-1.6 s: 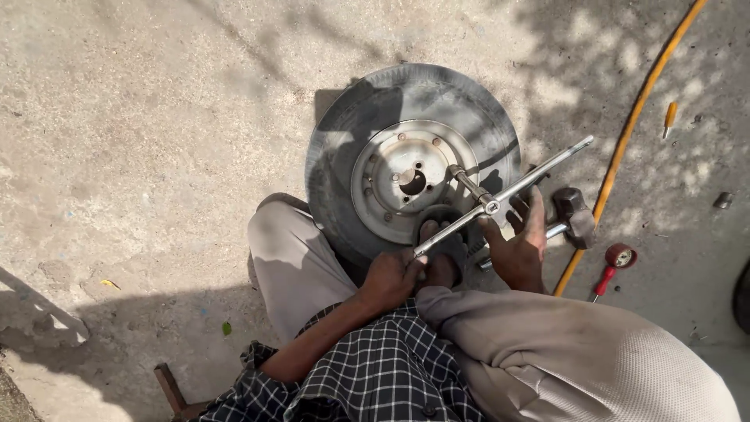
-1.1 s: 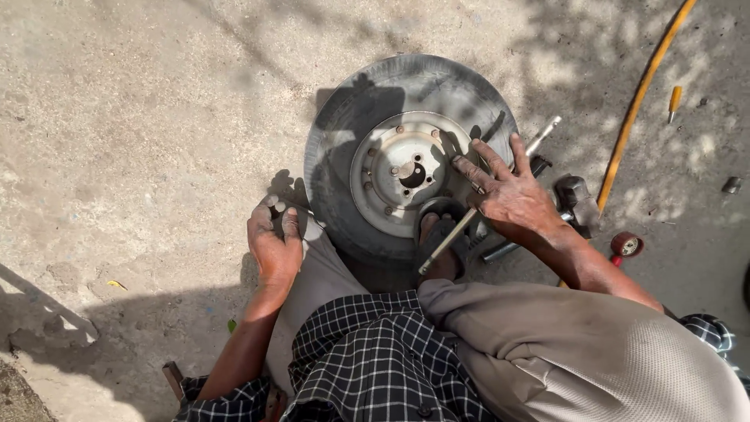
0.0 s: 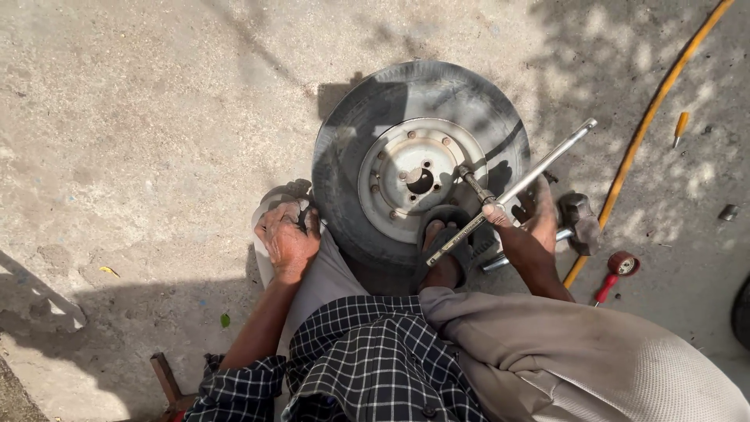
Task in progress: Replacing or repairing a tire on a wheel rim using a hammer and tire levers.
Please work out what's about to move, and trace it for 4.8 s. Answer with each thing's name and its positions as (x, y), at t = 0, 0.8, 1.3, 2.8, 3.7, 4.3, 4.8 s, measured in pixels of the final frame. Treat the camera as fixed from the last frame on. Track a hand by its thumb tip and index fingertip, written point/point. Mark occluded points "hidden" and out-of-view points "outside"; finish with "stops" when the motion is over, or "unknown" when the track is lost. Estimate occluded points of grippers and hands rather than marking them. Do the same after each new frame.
metal T-handle socket wrench: (493, 204) (489, 200) (495, 197) (478, 163) (518, 178) (545, 197) (516, 114)
left hand: (315, 212)/(298, 205) (313, 209)/(304, 205) (312, 212)/(303, 207) (379, 181)/(355, 142) (505, 182)/(490, 170) (511, 190)/(496, 174) (546, 97)/(531, 67)
right hand: (485, 209)/(535, 175) (458, 210)/(486, 175) (495, 195)/(492, 192) (480, 174)/(460, 131) (564, 216)/(572, 194) (655, 323)/(615, 297) outside

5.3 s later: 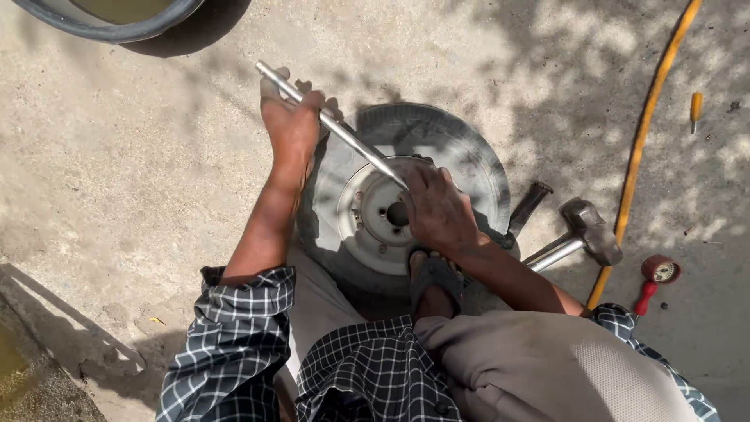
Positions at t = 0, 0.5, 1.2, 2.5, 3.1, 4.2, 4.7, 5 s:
metal T-handle socket wrench: (375, 158) (410, 210) (419, 203) (411, 194) (415, 200) (414, 193) (407, 200) (432, 186)
left hand: (316, 101)/(290, 77) (325, 212)/(331, 201) (442, 284)/(441, 282) (290, 254)/(278, 254) stops
right hand: (403, 200)/(409, 166) (422, 202)/(413, 189) (421, 225)/(424, 166) (423, 217)/(409, 182) (423, 231)/(416, 180) (422, 210)/(415, 191) (416, 214)/(407, 194) (424, 196)/(425, 176)

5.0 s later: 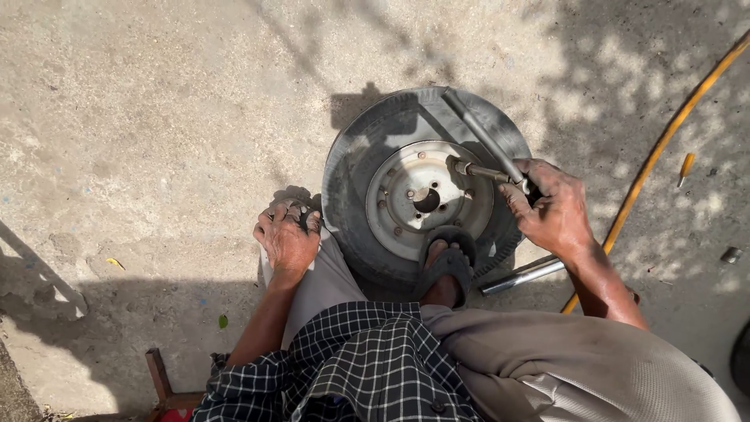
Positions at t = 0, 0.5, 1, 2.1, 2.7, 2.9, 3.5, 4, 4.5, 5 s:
metal T-handle socket wrench: (516, 178) (454, 175) (437, 182) (527, 182) (487, 117) (469, 136) (398, 195) (441, 175) (457, 171) (462, 171)
left hand: (316, 215)/(300, 212) (318, 215)/(301, 213) (311, 203)/(292, 190) (488, 190)/(468, 177) (494, 146)/(476, 142) (487, 49)/outside (310, 205)/(323, 212) (425, 250)/(433, 271) (453, 279)/(448, 260) (302, 197)/(275, 183)
right hand: (505, 186)/(509, 167) (441, 181)/(443, 160) (456, 187)/(430, 152) (665, 195)/(688, 159) unknown

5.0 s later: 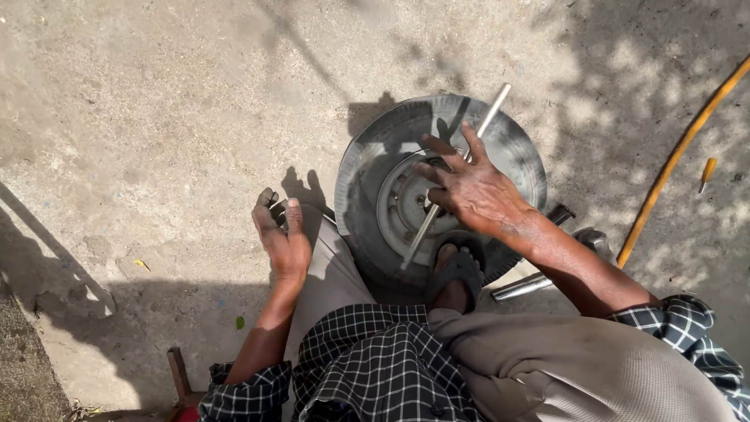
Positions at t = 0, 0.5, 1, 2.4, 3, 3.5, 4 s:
metal T-handle socket wrench: (451, 178) (435, 179) (439, 192) (465, 169) (420, 190) (393, 200) (427, 206)
left hand: (300, 204)/(276, 191) (299, 209)/(279, 209) (304, 209)/(288, 208) (309, 211)/(298, 212) (310, 213)/(298, 215) (279, 202)/(275, 200) (426, 206)/(430, 193)
right hand: (444, 198)/(434, 196) (446, 205)/(428, 181) (442, 200)/(426, 173) (460, 180)/(469, 170) (408, 197)/(415, 185) (391, 229)/(386, 198) (461, 221)/(463, 201)

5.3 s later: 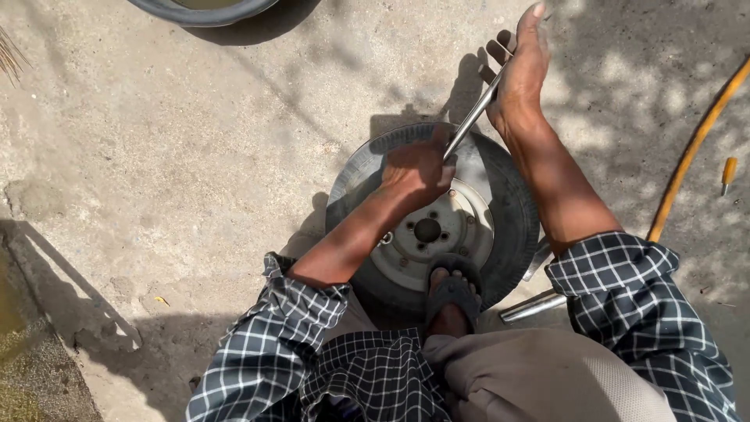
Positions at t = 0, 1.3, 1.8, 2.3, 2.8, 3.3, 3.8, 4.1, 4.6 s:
metal T-handle socket wrench: (445, 155) (360, 219) (370, 233) (379, 239) (347, 199) (325, 204) (359, 211) (356, 228) (323, 245)
left hand: (445, 152)/(441, 136) (355, 305)/(355, 316) (382, 283)/(377, 297) (382, 263)/(347, 221) (361, 203)/(346, 185) (331, 198)/(331, 189) (359, 207)/(360, 201) (233, 260)/(220, 238) (209, 193)/(202, 183)
right hand: (543, 12)/(531, 13) (345, 232)/(327, 214) (369, 262)/(381, 196) (415, 239)/(391, 204) (424, 356)/(409, 328) (611, 394)/(612, 381) (374, 321)/(380, 253) (363, 245)/(362, 215) (329, 241)/(305, 231)

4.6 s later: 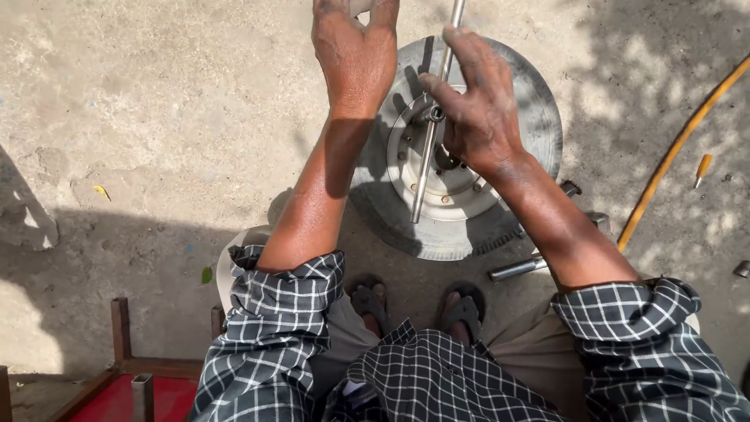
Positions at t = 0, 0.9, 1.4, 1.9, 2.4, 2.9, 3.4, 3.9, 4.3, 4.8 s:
metal T-handle socket wrench: (436, 114) (436, 109) (431, 106) (443, 106) (440, 105) (440, 102) (435, 125) (448, 92) (446, 105) (464, 105)
left hand: outside outside/(358, 18) outside/(362, 12) outside/(366, 4) outside/(370, 10) outside/(371, 22) outside/(373, 18) outside/(378, 12) outside/(375, 8) outside/(384, 18)
right hand: (439, 114)/(432, 89) (436, 131)/(432, 98) (441, 127)/(429, 76) (434, 100)/(442, 81) (439, 122)/(435, 79) (448, 121)/(445, 72) (435, 135)/(415, 120) (456, 119)/(456, 59) (434, 107)/(438, 75) (449, 116)/(455, 71)

